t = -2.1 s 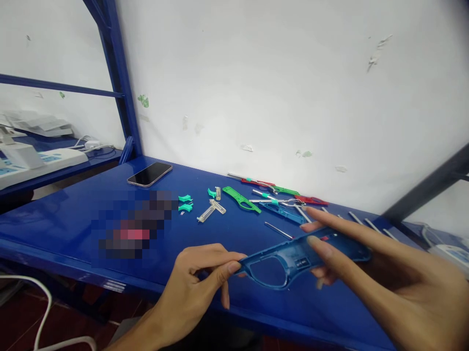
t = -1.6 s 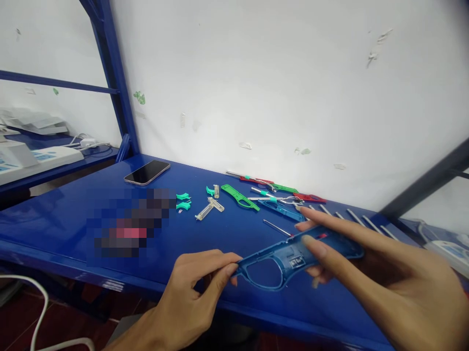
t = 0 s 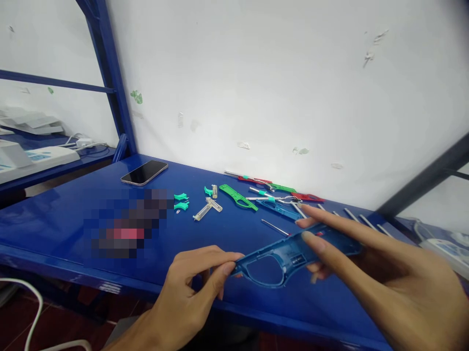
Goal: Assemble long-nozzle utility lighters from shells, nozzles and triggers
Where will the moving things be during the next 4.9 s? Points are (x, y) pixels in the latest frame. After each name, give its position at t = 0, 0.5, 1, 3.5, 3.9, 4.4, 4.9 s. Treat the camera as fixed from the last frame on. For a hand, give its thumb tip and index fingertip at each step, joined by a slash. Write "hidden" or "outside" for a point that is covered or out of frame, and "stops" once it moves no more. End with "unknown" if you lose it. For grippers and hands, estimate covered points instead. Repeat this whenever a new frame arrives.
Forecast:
blue lighter shell half: (295, 253) (292, 250) (289, 248) hidden (245, 253) stops
metal nozzle with green collar and wires: (270, 199) (270, 199) (270, 199) (241, 200) (221, 246) (211, 239) (212, 237)
right hand: (306, 237)/(305, 208) (303, 234)/(300, 210) (297, 235)/(293, 213) (248, 209)/(245, 211) (230, 249)/(223, 233) (240, 251)/(239, 247) (240, 230)/(240, 243)

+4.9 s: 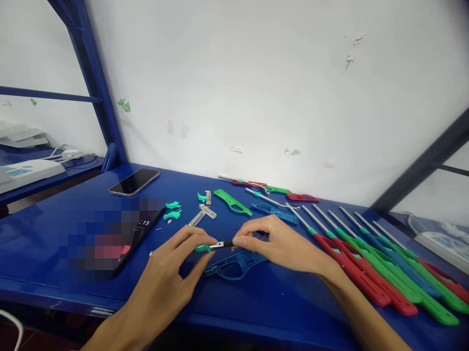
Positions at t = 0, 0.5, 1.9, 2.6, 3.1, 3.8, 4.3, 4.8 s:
blue lighter shell half: (242, 262) (242, 262) (242, 262) (242, 262) (242, 262) (238, 267) (243, 283) (242, 284)
metal nozzle with green collar and wires: (203, 249) (205, 253) (210, 256) (213, 257) (208, 255) (199, 269) (193, 273) (188, 277)
left hand: (209, 248)/(218, 246) (210, 250)/(220, 245) (211, 254)/(225, 245) (216, 255)/(227, 244) (211, 254)/(226, 247) (203, 267)/(219, 266) (201, 270)/(220, 268) (205, 276)/(222, 272)
right hand: (232, 239)/(234, 253) (228, 245)/(229, 250) (230, 252)/(227, 257) (230, 257)/(226, 265) (232, 258)/(227, 231) (246, 261)/(238, 260) (246, 267)/(239, 268) (252, 272)/(244, 271)

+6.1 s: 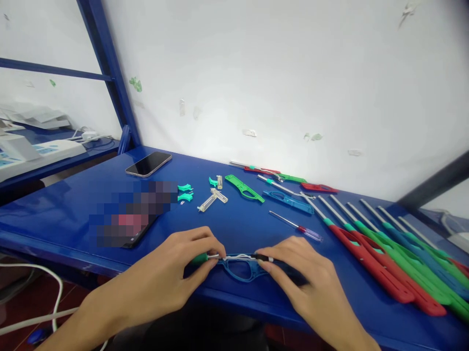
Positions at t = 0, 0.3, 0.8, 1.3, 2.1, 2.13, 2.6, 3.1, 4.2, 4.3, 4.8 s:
metal nozzle with green collar and wires: (200, 258) (202, 256) (204, 263) (205, 265) (206, 259) (205, 259) (206, 255) (207, 252) (208, 248) stops
left hand: (217, 257)/(226, 266) (216, 258)/(225, 263) (217, 266)/(230, 268) (217, 268)/(228, 274) (220, 260)/(229, 265) (220, 260)/(229, 264) (222, 256)/(232, 259) (221, 254)/(229, 262) (219, 259)/(234, 262) stops
right hand: (263, 262)/(256, 259) (262, 263)/(254, 259) (263, 264)/(256, 261) (262, 264)/(255, 263) (262, 267)/(258, 265) (263, 267)/(259, 265) (262, 268)/(263, 269) (262, 268)/(263, 268) (268, 274)/(260, 274) stops

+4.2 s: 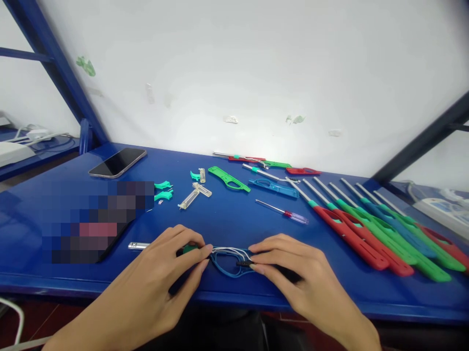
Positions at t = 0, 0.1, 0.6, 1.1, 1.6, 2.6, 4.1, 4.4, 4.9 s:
blue lighter shell half: (243, 261) (244, 262) (244, 263) (254, 261) (258, 263) (261, 264) (247, 266) (247, 264) (249, 263)
metal nozzle with green collar and wires: (189, 250) (190, 249) (190, 248) (189, 249) (200, 250) (198, 251) (190, 249) stops
left hand: (202, 259)/(219, 259) (202, 259)/(219, 258) (200, 260)/(218, 256) (198, 262)/(218, 249) (217, 286)/(250, 262) (219, 283)/(249, 259) (206, 258)/(220, 259) (202, 256)/(221, 259) (202, 258)/(228, 258)
right hand: (255, 266)/(246, 268) (256, 267)/(246, 267) (256, 265)/(245, 269) (254, 275)/(251, 261) (274, 284)/(252, 268) (281, 282)/(251, 269) (237, 278)/(231, 259) (238, 276)/(231, 258) (214, 319)/(192, 310)

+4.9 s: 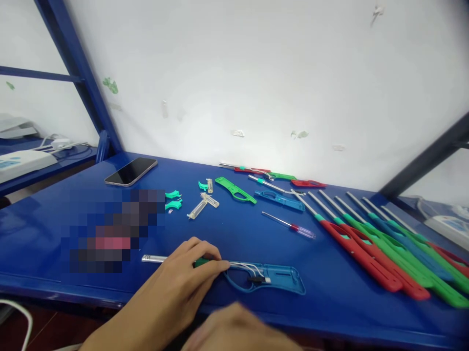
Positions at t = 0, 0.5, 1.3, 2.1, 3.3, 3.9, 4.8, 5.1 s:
clear lighter gas tank: (210, 200) (210, 200) (224, 204) (225, 209) (211, 238) (209, 241) (208, 241) (213, 250)
tiny white plastic fitting: (170, 212) (170, 212) hidden hidden (186, 225) (183, 231) (180, 246) (187, 257)
left hand: (210, 270)/(236, 270) (213, 273)/(236, 271) (164, 207)/(165, 210) (172, 206)/(174, 212) (187, 221)/(190, 228) (186, 225)/(183, 228) (180, 234)/(165, 261) (182, 247)/(157, 284)
right hand: (222, 335)/(200, 324) (243, 236)/(206, 242) (229, 208)/(230, 207) (234, 213)/(235, 215) (218, 248)/(209, 245) (220, 246)/(208, 243) (209, 240)/(207, 234) (213, 248)/(208, 247)

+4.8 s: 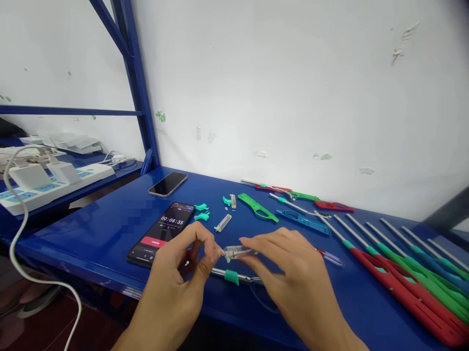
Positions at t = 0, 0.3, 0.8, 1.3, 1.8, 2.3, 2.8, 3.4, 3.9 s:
metal nozzle with green collar and wires: (232, 277) (232, 277) (232, 277) (232, 277) (232, 277) (232, 277) (232, 277) (251, 278) (270, 290)
clear lighter gas tank: (240, 253) (243, 262) (256, 265) (267, 266) (264, 263) (260, 273) (261, 271) (330, 288) (322, 297)
tiny white plastic fitting: (222, 253) (227, 263) (237, 262) (249, 261) (244, 261) (245, 276) (245, 276) hidden hidden
left hand: (221, 242)/(209, 264) (222, 253)/(204, 282) (233, 252)/(225, 267) (246, 260)/(245, 263) (241, 253)/(241, 266) (237, 259)/(216, 261) (234, 259)/(202, 267) (272, 278)/(282, 286) (280, 268)/(286, 287)
right hand: (241, 251)/(239, 246) (242, 260)/(239, 258) (250, 272)/(244, 268) (260, 273)/(259, 281) (259, 266)/(253, 269) (261, 272)/(255, 278) (262, 271)/(255, 277) (330, 287)/(318, 281) (323, 301)/(310, 295)

